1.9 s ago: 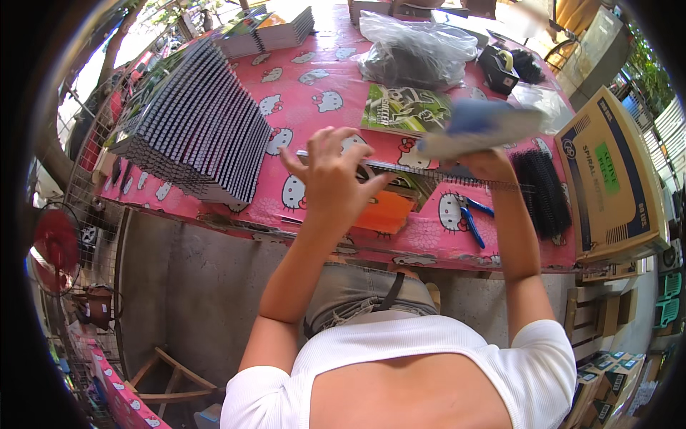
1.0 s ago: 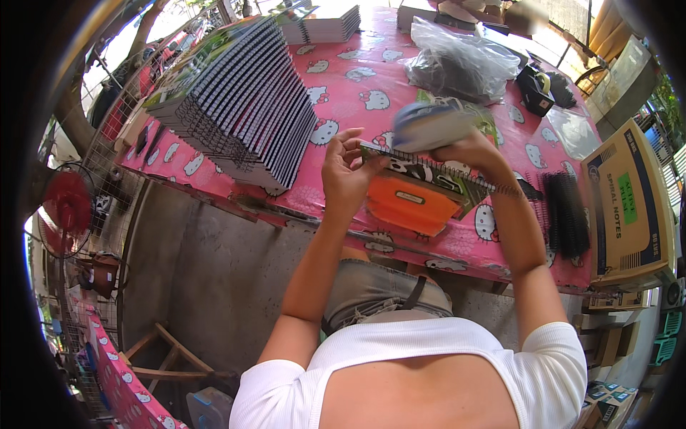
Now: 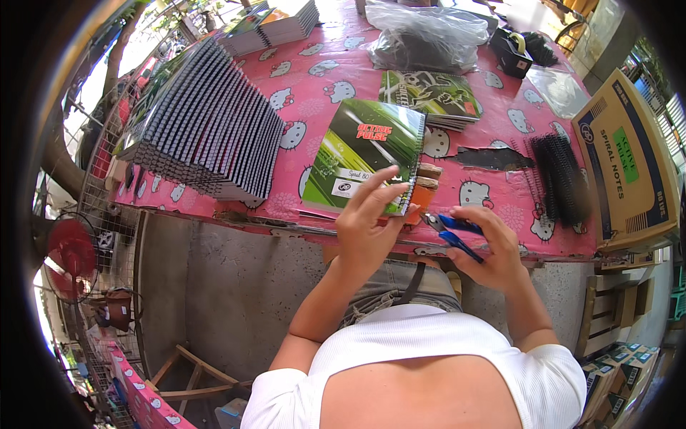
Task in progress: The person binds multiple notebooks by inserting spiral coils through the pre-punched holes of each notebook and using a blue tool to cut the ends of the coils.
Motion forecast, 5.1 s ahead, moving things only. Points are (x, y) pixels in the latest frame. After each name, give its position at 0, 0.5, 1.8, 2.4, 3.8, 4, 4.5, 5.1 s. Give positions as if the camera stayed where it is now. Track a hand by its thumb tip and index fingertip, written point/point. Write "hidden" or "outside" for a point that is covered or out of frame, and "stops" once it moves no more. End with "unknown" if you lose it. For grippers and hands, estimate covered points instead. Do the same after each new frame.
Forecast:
blue cutting pliers: (452, 232) (442, 236) hidden (520, 208) stops
green soccer notebook: (367, 157) (372, 161) (159, 90) stops
green soccer notebook: (432, 94) (432, 94) (432, 94) (453, 96) (398, 165) stops
black spiral coil: hidden hidden hidden hidden (531, 163) (498, 167) (497, 168) (483, 166)
left hand: (409, 207)/(405, 193) (404, 204)/(404, 198) (94, 178)/(106, 170) (350, 121)/(322, 99) (449, 177)/(430, 123) (453, 182)/(445, 144) (453, 176)/(441, 169) (454, 169)/(439, 154)
right hand: (455, 241)/(461, 205) (462, 225)/(438, 222) (271, 22)/outside (488, 114)/(506, 104) (497, 163)/(496, 150) (472, 170)/(472, 155) (467, 164)/(469, 157) (474, 182)/(471, 162)

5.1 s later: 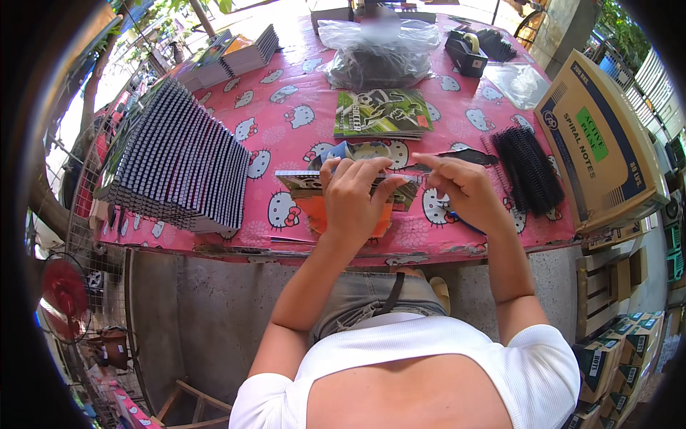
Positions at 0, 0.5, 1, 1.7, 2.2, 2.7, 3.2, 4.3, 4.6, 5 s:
blue slide sandal: (352, 153) (352, 153) (352, 153) (352, 153) (352, 153) (352, 153) (481, 122) (379, 118) (337, 139) (351, 148)
green soccer notebook: (345, 184) (344, 186) (342, 187) (336, 190) (341, 191) (350, 193) (351, 189) (367, 186) (367, 181) (344, 171)
black spiral coil: (434, 172) (431, 179) (426, 179) (410, 189) (408, 189) (421, 196) (431, 192) (385, 176) (365, 172) (323, 159)
left hand: (404, 179)/(388, 167) (401, 188)/(388, 178) (398, 188)/(387, 177) (396, 195)/(388, 184) (394, 192)/(383, 171) (393, 198)/(379, 177) (385, 190)/(369, 177) (332, 179)/(299, 157) (309, 178)/(288, 158) (286, 162)/(268, 159)
right hand: (427, 188)/(422, 170) (422, 189)/(424, 173) (415, 185)/(420, 173) (402, 192)/(411, 180) (400, 192)/(404, 176) (402, 171)/(403, 167) (411, 149)/(409, 128) (371, 149)/(358, 121) (360, 149)/(344, 128) (439, 196)/(441, 162)

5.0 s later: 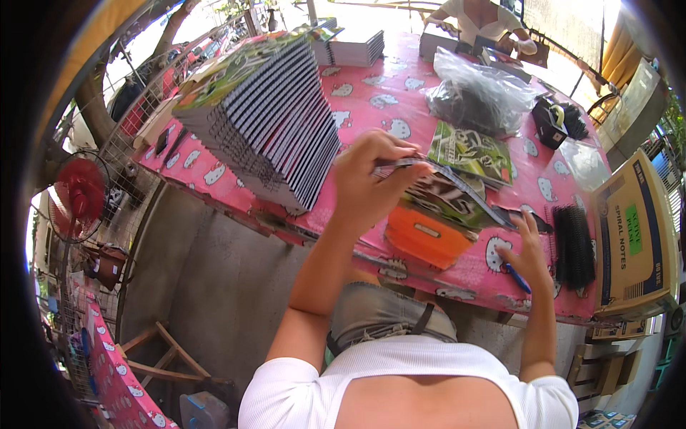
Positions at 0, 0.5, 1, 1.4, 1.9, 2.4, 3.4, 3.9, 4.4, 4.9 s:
blue cutting pliers: (516, 275) (487, 270) (470, 268) (515, 264) (523, 254) stops
green soccer notebook: (448, 195) (415, 193) (410, 196) (225, 25) (244, 67) stops
green soccer notebook: (472, 152) (472, 152) (472, 152) (472, 152) (470, 151) (490, 179) (488, 175) (449, 210) (447, 209) (441, 208)
black spiral coil: (456, 180) (462, 209) (460, 211) hidden hidden hidden hidden hidden hidden hidden
black spiral coil: hidden hidden hidden hidden hidden hidden hidden hidden (543, 220) (515, 234)
left hand: (420, 169)/(408, 159) (448, 246)/(444, 237) (432, 228)/(425, 232) (155, 50)/(147, 70) (182, 82)/(170, 90) (449, 186)/(437, 151) (429, 176)/(423, 152) (418, 221)/(390, 184) (484, 222)/(493, 183) (493, 227)/(488, 217)
right hand: (502, 246)/(514, 217) (478, 281)/(489, 255) (476, 269)/(464, 265) (506, 249)/(520, 223) (497, 162)/(504, 167) (518, 209)/(529, 196) (494, 226)/(503, 212) (445, 266)/(477, 229) (542, 220)/(542, 213) (507, 234)/(508, 225)

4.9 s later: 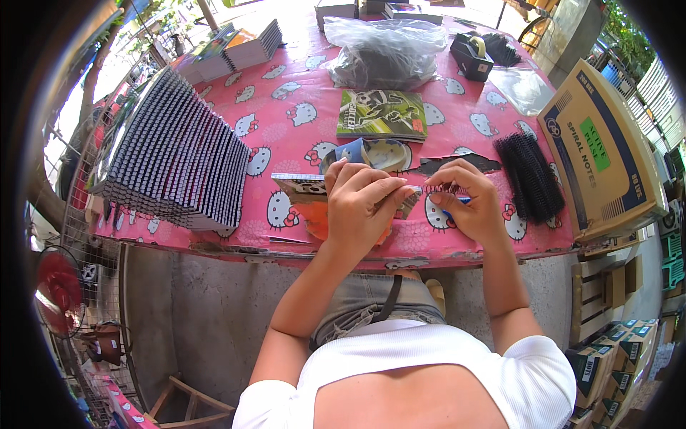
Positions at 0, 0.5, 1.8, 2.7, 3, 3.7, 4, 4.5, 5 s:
blue slide sandal: (367, 156) (367, 156) (481, 154) (376, 145) (340, 143) (381, 159) stops
blue cutting pliers: (454, 207) (454, 207) (454, 207) (454, 207) (454, 207) (457, 211) (457, 212) (400, 247) (456, 223)
green soccer notebook: (343, 190) (343, 192) (348, 192) (363, 190) (360, 186) (340, 180) (303, 175) (323, 187) (320, 191)
black spiral coil: (442, 189) (429, 189) (415, 192) (395, 181) (368, 175) (340, 167) (359, 171) (371, 190) hidden
left hand: (410, 191)/(400, 181) (399, 191)/(388, 178) (397, 199)/(379, 187) (336, 182)/(309, 166) (316, 185)/(285, 164) (277, 168)/(262, 166) (341, 241)/(333, 233) (360, 235)/(359, 227) (364, 228)/(363, 217)
right hand: (432, 193)/(430, 182) (429, 189)/(428, 165) (427, 162)/(423, 145) (385, 155)/(367, 128) (365, 153)/(345, 127) (430, 192)/(436, 160) (453, 223)/(462, 199) (400, 255)/(403, 231) (418, 217)/(422, 183)

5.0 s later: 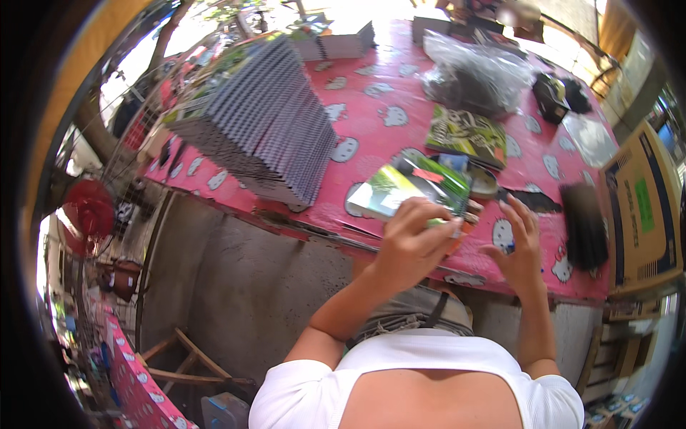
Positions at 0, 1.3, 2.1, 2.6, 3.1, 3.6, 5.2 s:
blue slide sandal: (466, 175) (466, 175) (466, 175) (466, 175) (466, 175) (466, 175) (510, 158)
green soccer notebook: (413, 191) (218, 72) stops
green soccer notebook: (467, 135) (472, 137) (437, 196) (446, 198) (431, 196) (429, 197) (445, 206)
black spiral coil: hidden hidden hidden (569, 209) (516, 207) (503, 207) (504, 214)
left hand: (450, 233)/(455, 223) (215, 237)/(190, 195) (396, 198)/(372, 168) (451, 204)/(426, 156) (479, 202)/(479, 189) (476, 203)/(469, 186) (448, 205)/(433, 180)
right hand: (489, 237)/(502, 206) (495, 147)/(515, 141) (460, 239)/(482, 207) (570, 196)/(575, 193) (504, 210)/(508, 194) (497, 209)/(497, 200) (497, 189)/(493, 166)

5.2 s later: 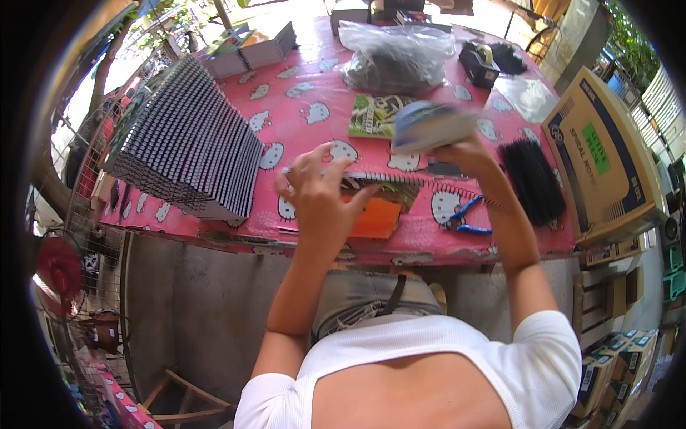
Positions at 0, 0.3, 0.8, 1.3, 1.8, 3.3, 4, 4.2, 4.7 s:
blue slide sandal: (434, 127) (383, 148) (349, 138) (393, 159) stops
green soccer notebook: (370, 189) (370, 187) (365, 178) (374, 173) (337, 193) (150, 99) (142, 101) stops
green soccer notebook: (381, 116) (381, 116) (381, 116) (381, 116) (381, 116) (381, 116) (378, 148) (370, 165) (359, 185)
black spiral coil: (434, 184) (401, 180) (379, 167) (381, 161) (381, 197) hidden hidden hidden hidden
left hand: (373, 187)/(352, 165) (351, 179)/(324, 164) (330, 173)/(288, 150) (306, 158)/(299, 146) (370, 229)/(362, 225) (103, 137)/(101, 142) (313, 162)/(309, 157) (300, 172)/(299, 166) (339, 204)/(288, 176)
right hand: (428, 161)/(419, 139) (401, 161)/(382, 134) (369, 149)/(355, 128) (419, 176)/(419, 157) (461, 232)/(467, 206) (424, 117)/(439, 119) (425, 173)/(433, 151) (418, 176)/(421, 157) (391, 233)/(418, 181)

